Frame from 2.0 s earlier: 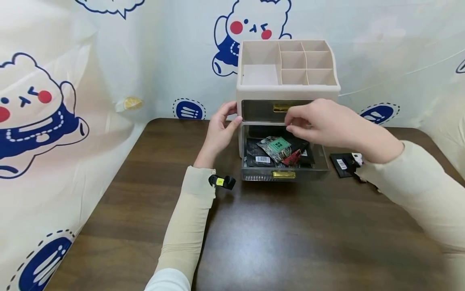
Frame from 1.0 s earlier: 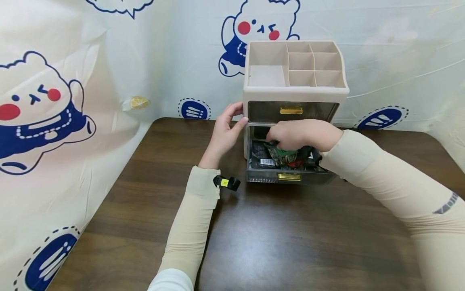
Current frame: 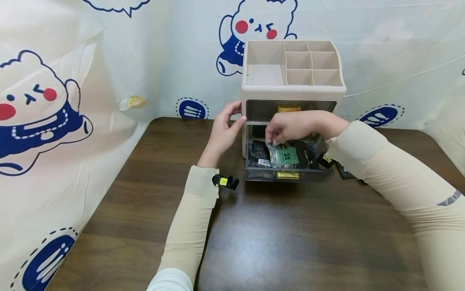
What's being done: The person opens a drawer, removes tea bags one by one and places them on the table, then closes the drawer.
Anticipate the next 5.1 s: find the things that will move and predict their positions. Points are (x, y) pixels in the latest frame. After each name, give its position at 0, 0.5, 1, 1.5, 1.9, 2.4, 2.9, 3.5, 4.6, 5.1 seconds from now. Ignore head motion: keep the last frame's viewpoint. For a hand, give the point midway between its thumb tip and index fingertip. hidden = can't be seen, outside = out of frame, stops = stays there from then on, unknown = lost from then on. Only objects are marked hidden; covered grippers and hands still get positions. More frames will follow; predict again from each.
green-label tea bag: (287, 156) (286, 155) (295, 148) (333, 137) (375, 153) (364, 175) (351, 190) stops
right hand: (265, 144) (264, 143) (278, 131) (324, 113) (374, 133) (359, 158) (361, 157) (337, 127) (287, 136) (290, 132)

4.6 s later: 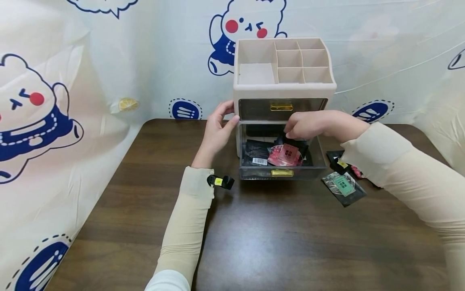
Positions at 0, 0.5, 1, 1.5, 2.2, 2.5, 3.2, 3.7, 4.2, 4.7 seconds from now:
red-label tea bag: (288, 153) (288, 152) (286, 153) (290, 150) (320, 128) (351, 134) (357, 165) (361, 182) (358, 186) (358, 186)
right hand: (279, 134) (282, 131) (277, 139) (281, 133) (319, 108) (349, 119) unknown

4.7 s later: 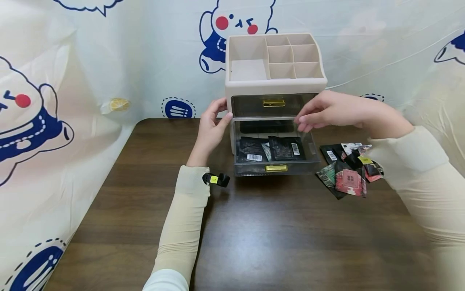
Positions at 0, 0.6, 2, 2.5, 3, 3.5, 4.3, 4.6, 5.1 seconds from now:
black tea bag with barcode: (286, 148) (285, 148) (288, 150) (290, 143) (322, 125) (368, 136) (371, 168) (370, 172) (373, 179)
right hand: (292, 120) (263, 130) (270, 142) (273, 126) (319, 104) (374, 121) (379, 159) (378, 164) (383, 147)

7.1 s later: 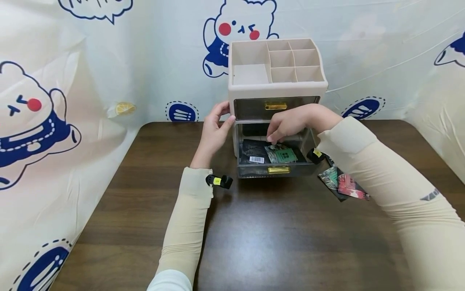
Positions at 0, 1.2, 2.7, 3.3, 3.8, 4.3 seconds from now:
green-label tea bag: (284, 154) (292, 148) (392, 155) (396, 171) (399, 184) (397, 185)
right hand: (262, 141) (276, 138) (402, 147) unknown

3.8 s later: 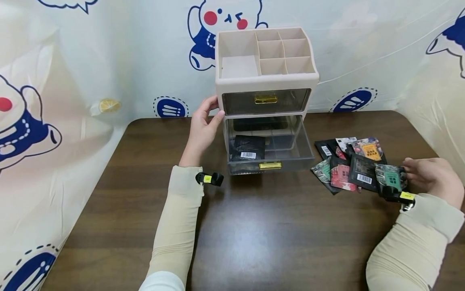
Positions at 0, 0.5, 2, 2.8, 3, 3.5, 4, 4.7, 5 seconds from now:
green-label tea bag: (391, 179) (375, 189) stops
black tea bag with barcode: (249, 148) (249, 148) (249, 148) (247, 149) (255, 151) (269, 149) (276, 148) (280, 147) (280, 142)

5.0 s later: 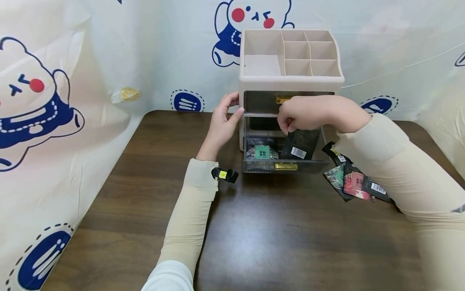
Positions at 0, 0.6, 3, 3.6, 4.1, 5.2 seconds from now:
black tea bag with barcode: (301, 143) (330, 131) (398, 183) (398, 183) hidden hidden
right hand: (283, 131) (328, 110) (414, 166) (364, 137) (319, 110) (243, 137)

